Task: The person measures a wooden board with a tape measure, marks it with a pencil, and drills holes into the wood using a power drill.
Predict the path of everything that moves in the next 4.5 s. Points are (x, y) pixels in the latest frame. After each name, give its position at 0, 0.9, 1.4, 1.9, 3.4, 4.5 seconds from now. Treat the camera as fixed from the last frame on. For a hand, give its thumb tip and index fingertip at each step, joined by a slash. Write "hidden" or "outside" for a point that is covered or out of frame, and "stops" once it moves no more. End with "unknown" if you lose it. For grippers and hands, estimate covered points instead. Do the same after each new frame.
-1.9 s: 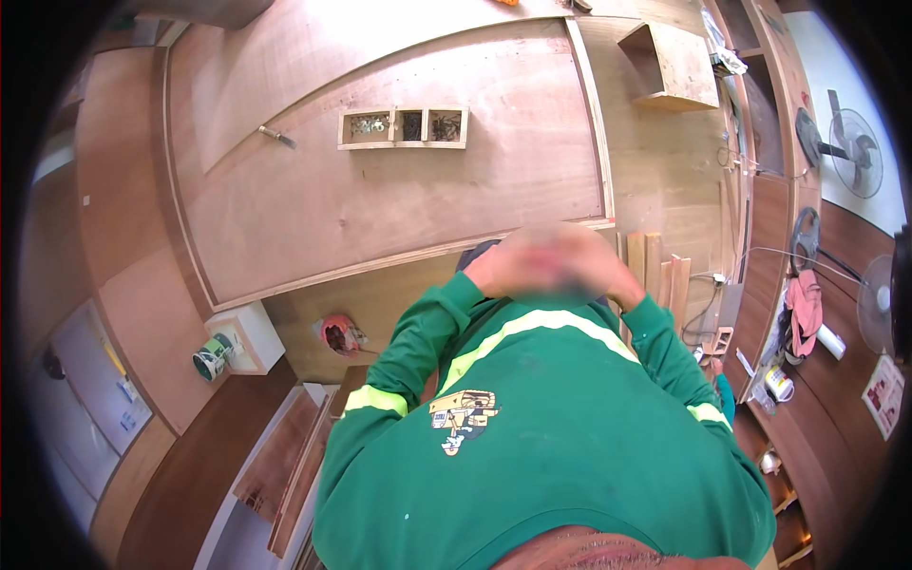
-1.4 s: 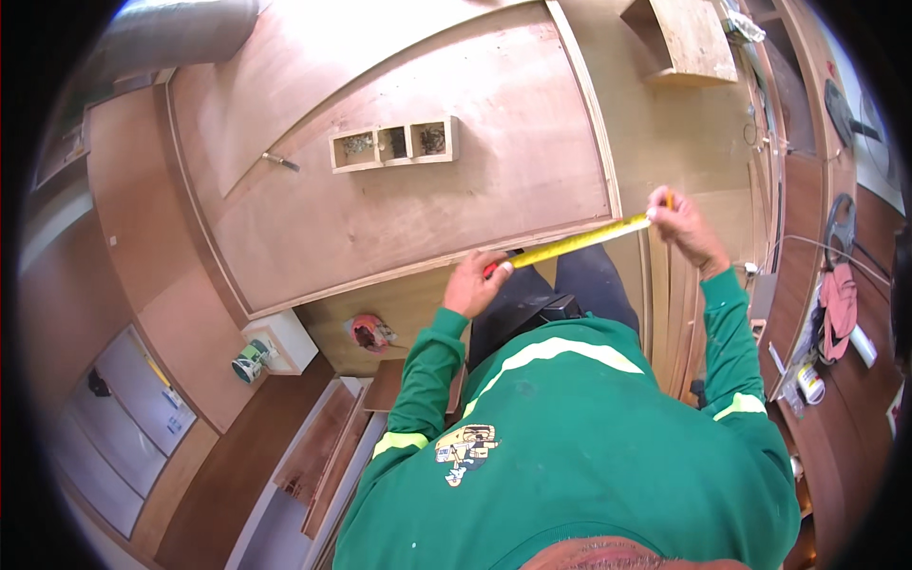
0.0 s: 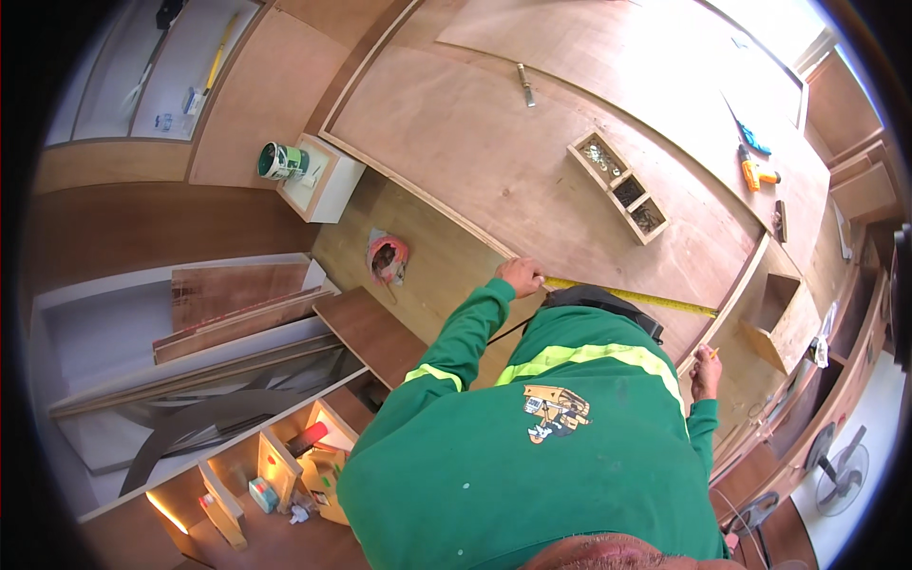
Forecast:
red tape measure with yellow blade: (539, 281) (500, 290) (580, 193) (640, 164) (646, 170) (652, 173)
yellow pencil: (714, 352) (661, 384) (643, 371) (633, 368) (636, 373) (635, 376)
left hand: (540, 279)/(539, 275) (505, 290)/(499, 290) (586, 194)/(575, 190) (646, 169)/(636, 163) (652, 173)/(644, 168) (656, 175)/(651, 170)
right hand: (702, 346)/(700, 344) (650, 382)/(645, 385) (637, 367)/(633, 372) stops

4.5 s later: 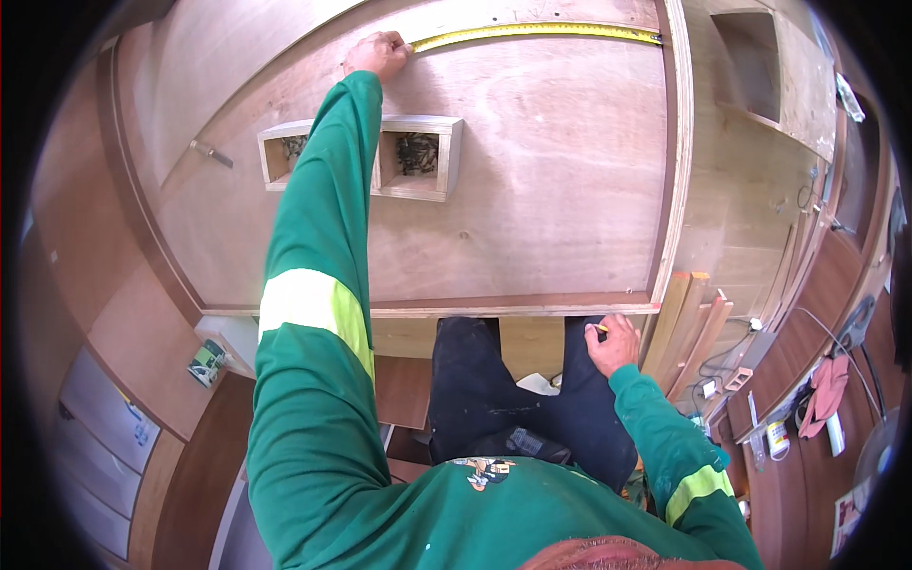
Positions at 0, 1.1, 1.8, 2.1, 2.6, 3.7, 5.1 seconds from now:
yellow pencil: (600, 329) (602, 325) (599, 61) (586, 33) hidden hidden hidden
right hand: (591, 329)/(603, 330) (592, 324)/(604, 328) (601, 66)/(604, 68) (589, 52)/(582, 20) (621, 325)/(621, 318) (592, 332)/(593, 320) (589, 325)/(590, 314)

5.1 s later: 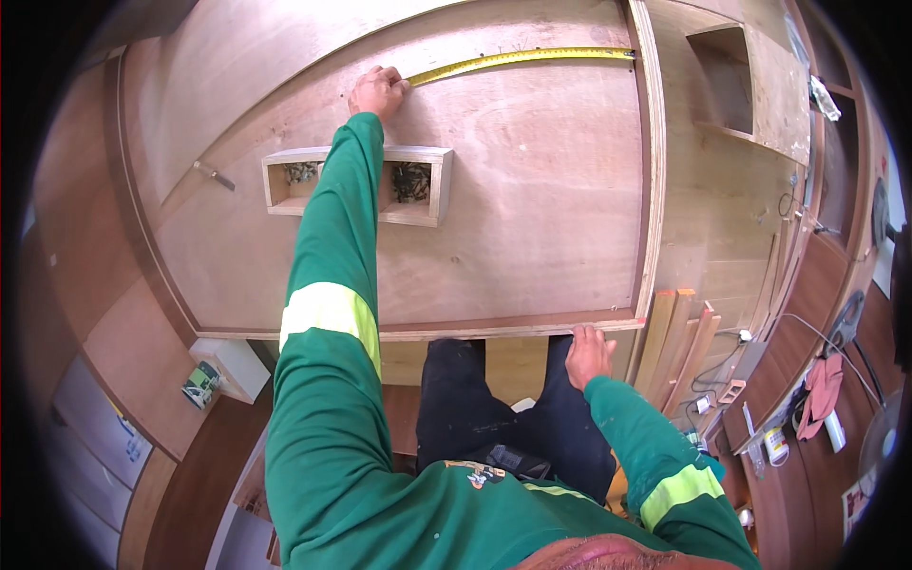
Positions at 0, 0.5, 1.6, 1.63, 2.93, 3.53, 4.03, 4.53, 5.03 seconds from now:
red tape measure with yellow blade: (399, 85) (401, 83) (298, 131) (273, 152) (307, 108) stops
left hand: (405, 83)/(398, 82) (407, 80)/(397, 79) (305, 126)/(303, 125) (282, 141)/(280, 141) (310, 107)/(307, 106) stops
right hand: (576, 342)/(577, 332) (576, 342)/(577, 332) (575, 342)/(575, 332) (575, 340)/(575, 330) (499, 221)/(539, 207) (501, 220)/(540, 211) (505, 221)/(542, 209) (501, 220)/(537, 206) (497, 222)/(533, 210)

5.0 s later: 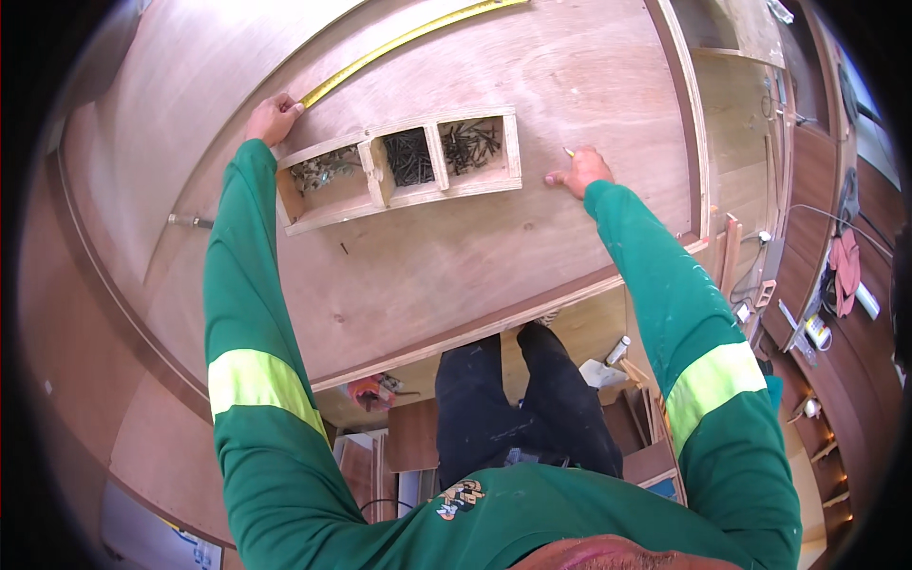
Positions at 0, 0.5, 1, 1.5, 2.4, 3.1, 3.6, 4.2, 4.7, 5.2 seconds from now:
red tape measure with yellow blade: (295, 107) (294, 111) (299, 104) (376, 16) (422, 19) (392, 13) (402, 309) (393, 286) stops
yellow pencil: (570, 152) (568, 152) (575, 151) (563, 149) (556, 149) (560, 152) (566, 154) (558, 192) stops
left hand: (300, 107)/(293, 109) (303, 106)/(295, 107) (306, 103)/(297, 105) (384, 20)/(366, 27) (431, 17)/(412, 21) (395, 15)/(389, 28) (407, 294)/(403, 299) (432, 222)/(426, 202) (483, 173)/(489, 151) (535, 425)/(533, 420)
right hand: (548, 180)/(577, 161) (549, 179)/(577, 159) (553, 179)/(582, 161) (542, 180)/(569, 160) (538, 180)/(567, 157) (539, 180)/(568, 158) (546, 172)/(573, 152) (596, 291)/(609, 273) (627, 414)/(631, 413) (744, 312)/(745, 309)

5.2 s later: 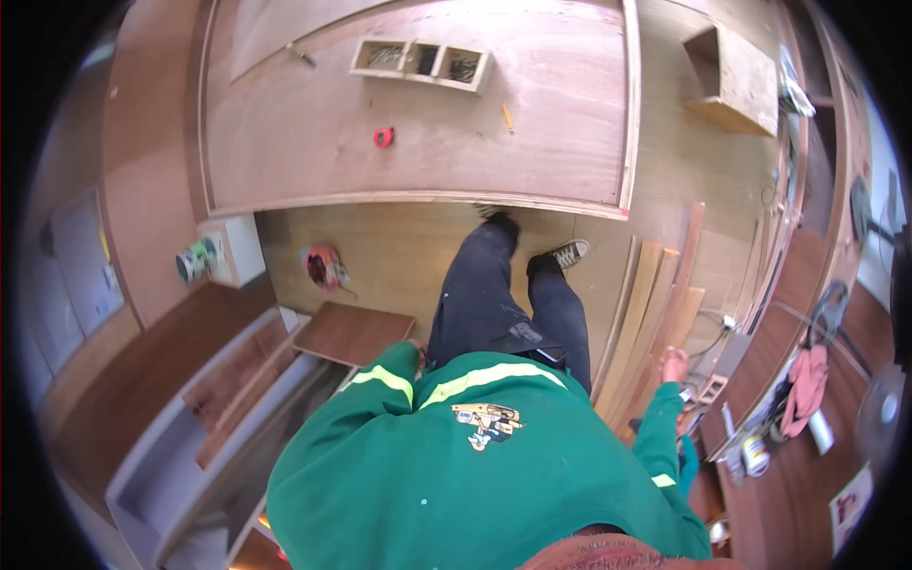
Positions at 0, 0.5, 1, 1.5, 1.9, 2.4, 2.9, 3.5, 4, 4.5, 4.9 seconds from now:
yellow cordless power drill: outside outside outside outside outside outside (646, 36) (659, 57) (662, 54) (666, 63) (666, 75)
small dark screws: hidden hidden hidden hidden hidden (502, 134) (605, 59) (610, 75) (608, 81) (604, 85) (615, 92)
left hand: (424, 341)/(426, 340) (486, 207)/(486, 207) (436, 172)/(429, 173) (360, 125)/(357, 131) (361, 133)/(357, 140) (487, 123)/(487, 125) (589, 52)/(594, 53) (592, 70)/(603, 71) (596, 76)/(606, 77) (595, 80)/(600, 80) (607, 87)/(616, 91)
right hand: (669, 344)/(673, 346) (689, 265)/(700, 254) (752, 244)/(765, 236) outside outside outside (650, 85)/(647, 83) (661, 107)/(657, 102) (664, 106)/(659, 98) (667, 106)/(660, 93) (668, 116)/(671, 106)

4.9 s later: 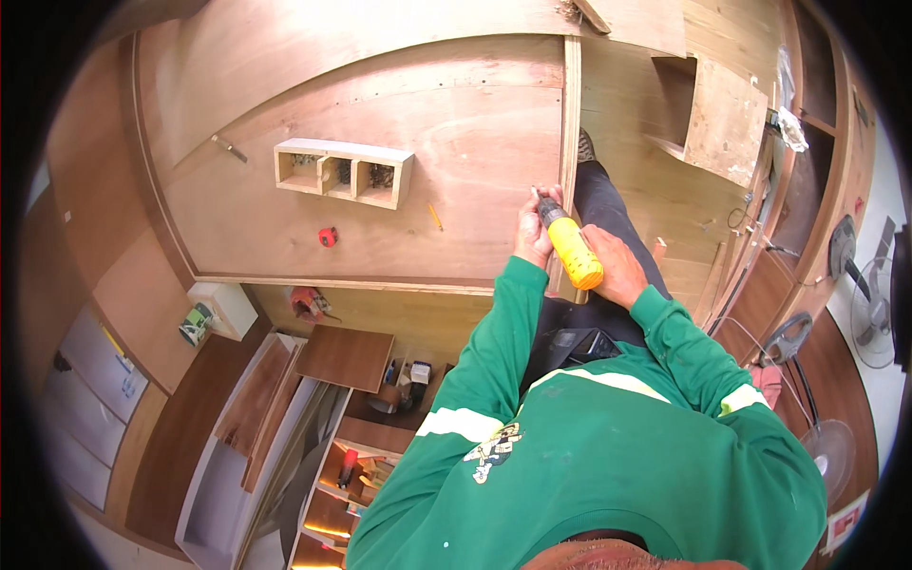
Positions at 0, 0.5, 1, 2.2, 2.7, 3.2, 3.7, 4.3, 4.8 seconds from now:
yellow cordless power drill: (571, 247) (552, 208) (504, 170) (507, 177) (472, 133) (453, 110) (450, 99) stops
small dark screws: (539, 194) (531, 161) (519, 133) (517, 146) (499, 109) hidden hidden hidden hidden
left hand: (530, 187)/(540, 192) (526, 155)/(534, 158) (514, 129)/(519, 131) (510, 143)/(517, 144) (495, 109)/(504, 105) (487, 92)/(498, 85) (490, 85)/(499, 82) stops
right hand: (579, 262)/(585, 247) (574, 222)/(583, 207) (553, 183)/(561, 172) (545, 193)/(555, 182) (529, 145)/(530, 132) (518, 113)/(520, 101) (514, 102)/(519, 93) stops

